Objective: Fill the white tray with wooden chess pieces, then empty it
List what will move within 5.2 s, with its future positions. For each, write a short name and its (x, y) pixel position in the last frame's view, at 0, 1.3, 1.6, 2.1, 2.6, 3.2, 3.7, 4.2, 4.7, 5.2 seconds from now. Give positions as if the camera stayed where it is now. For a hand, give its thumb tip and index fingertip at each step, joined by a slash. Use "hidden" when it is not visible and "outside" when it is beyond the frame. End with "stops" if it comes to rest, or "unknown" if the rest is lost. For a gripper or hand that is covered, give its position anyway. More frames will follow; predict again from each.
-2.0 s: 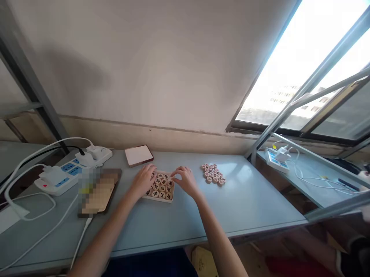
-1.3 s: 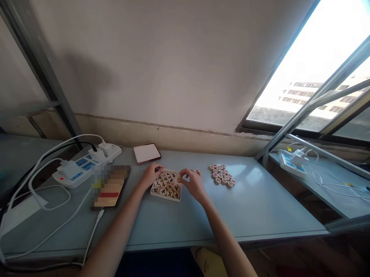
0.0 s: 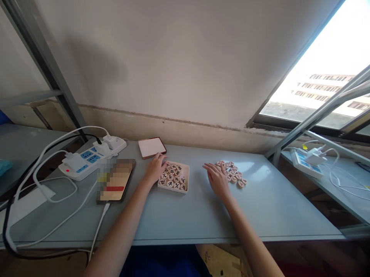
round wooden chess piece: (183, 181) (185, 179) (195, 170) (211, 170) hidden hidden hidden hidden hidden hidden
round wooden chess piece: (182, 187) (182, 187) (182, 187) (182, 187) (182, 184) (204, 175) (214, 172) hidden hidden hidden
round wooden chess piece: (178, 168) (178, 168) (178, 168) (178, 168) (178, 168) (178, 168) (178, 168) (177, 168) (203, 166) (207, 165)
right hand: (210, 171)/(203, 167) (189, 182)/(185, 180) (195, 173)/(197, 169) (213, 174)/(212, 171) (182, 185)/(184, 183) (203, 175)/(203, 172) (213, 171)/(212, 170) (178, 170)/(175, 167) (204, 166)/(204, 169) (210, 166)/(206, 165)

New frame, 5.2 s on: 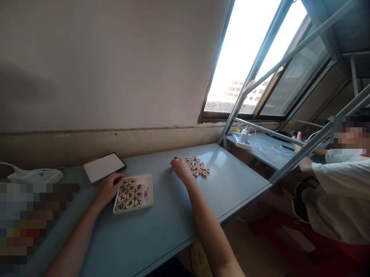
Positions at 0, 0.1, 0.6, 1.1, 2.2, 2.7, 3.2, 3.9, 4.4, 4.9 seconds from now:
round wooden chess piece: (172, 165) (171, 166) (180, 169) hidden hidden hidden hidden hidden hidden hidden
round wooden chess piece: (139, 195) (139, 195) (139, 195) (139, 195) (137, 194) (164, 170) (181, 169) hidden hidden hidden
round wooden chess piece: (138, 202) (138, 202) (138, 202) (138, 202) (138, 202) (138, 202) (138, 202) (135, 200) (175, 174) hidden
right hand: (174, 166)/(171, 166) (173, 167)/(170, 166) (179, 167)/(175, 169) (141, 187)/(139, 183) (145, 191)/(139, 187) (163, 172)/(164, 169) (180, 170)/(177, 170) (138, 200)/(134, 195) (174, 173)/(174, 174) (161, 174)/(159, 170)

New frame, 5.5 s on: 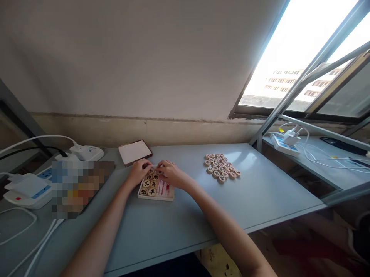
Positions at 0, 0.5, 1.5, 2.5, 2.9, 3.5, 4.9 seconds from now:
round wooden chess piece: (156, 171) (178, 158) hidden hidden hidden hidden hidden
round wooden chess piece: (153, 185) (153, 185) (153, 185) (153, 185) (164, 170) (204, 165) hidden
left hand: (151, 165)/(152, 168) (150, 167)/(152, 168) (149, 165)/(150, 167) (149, 165)/(150, 167) (149, 166)/(150, 167) (149, 165)/(150, 167) (154, 173)/(153, 168)
right hand: (161, 174)/(154, 171) (178, 159)/(176, 158) (158, 181)/(154, 177) (173, 173)/(167, 168) (166, 173)/(162, 170) (203, 168)/(201, 166) (186, 164)/(182, 159)

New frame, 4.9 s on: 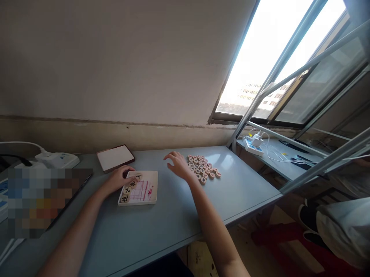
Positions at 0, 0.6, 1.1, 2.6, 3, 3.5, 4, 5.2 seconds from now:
round wooden chess piece: (138, 177) (143, 176) (185, 162) hidden hidden hidden hidden hidden
round wooden chess piece: (128, 190) (128, 190) (128, 190) (128, 190) (133, 190) (180, 168) hidden hidden
right hand: (169, 166)/(164, 162) (144, 179)/(143, 175) (187, 162)/(184, 161) (157, 171)/(153, 167) (135, 192)/(132, 188) (182, 169)/(179, 169) (144, 188)/(135, 182) (182, 172)/(178, 172)

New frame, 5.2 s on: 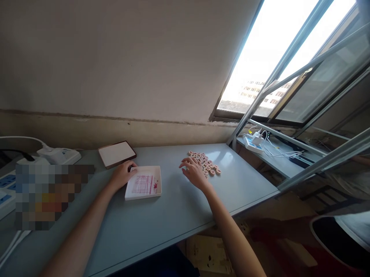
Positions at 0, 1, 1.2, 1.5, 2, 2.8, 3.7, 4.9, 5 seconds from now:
white square tray: (143, 183) (143, 183) (142, 183) (144, 183) (144, 183) (144, 183) (144, 185) (152, 184) (152, 186)
folded red-printed chessboard sheet: (143, 185) (169, 178) (177, 186) (177, 188) (175, 191) (144, 184) (149, 190) stops
round wooden chess piece: hidden hidden hidden hidden hidden hidden hidden (165, 173) (154, 174)
left hand: (136, 170)/(136, 170) (137, 167)/(137, 167) (137, 166)/(137, 167) (132, 160)/(134, 162) (146, 166)/(146, 170) (145, 173)/(142, 173) (142, 173)/(143, 164) (143, 168)/(143, 170) (143, 168)/(143, 170)
right hand: (183, 169)/(180, 169) (166, 172)/(165, 171) (178, 183)/(171, 175) (176, 177)/(174, 167) (177, 186)/(177, 185) (151, 180)/(148, 174) (165, 170)/(162, 171) (165, 174)/(167, 171) (152, 177)/(155, 172)

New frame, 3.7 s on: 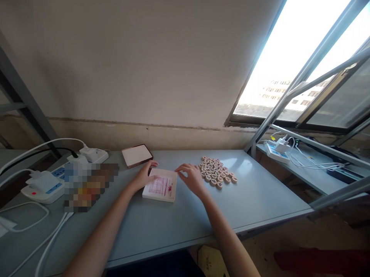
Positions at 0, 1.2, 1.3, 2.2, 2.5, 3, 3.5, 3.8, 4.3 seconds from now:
white square tray: (160, 185) (167, 185) stops
round wooden chess piece: hidden (180, 176) (169, 176) (158, 174) stops
round wooden chess piece: hidden hidden hidden (206, 180) (171, 178) (165, 175) stops
round wooden chess piece: hidden hidden hidden hidden hidden hidden hidden (199, 184) (191, 185)
left hand: (158, 174)/(159, 166) (159, 170)/(159, 171) (159, 169)/(159, 171) (163, 176)/(162, 172) stops
right hand: (179, 173)/(176, 173) (179, 177)/(181, 174) (168, 178)/(170, 174) (205, 181)/(202, 179) (172, 180)/(171, 177) (173, 174)/(172, 174) (206, 180)/(200, 175) (200, 179)/(193, 176) (190, 185)/(188, 181)

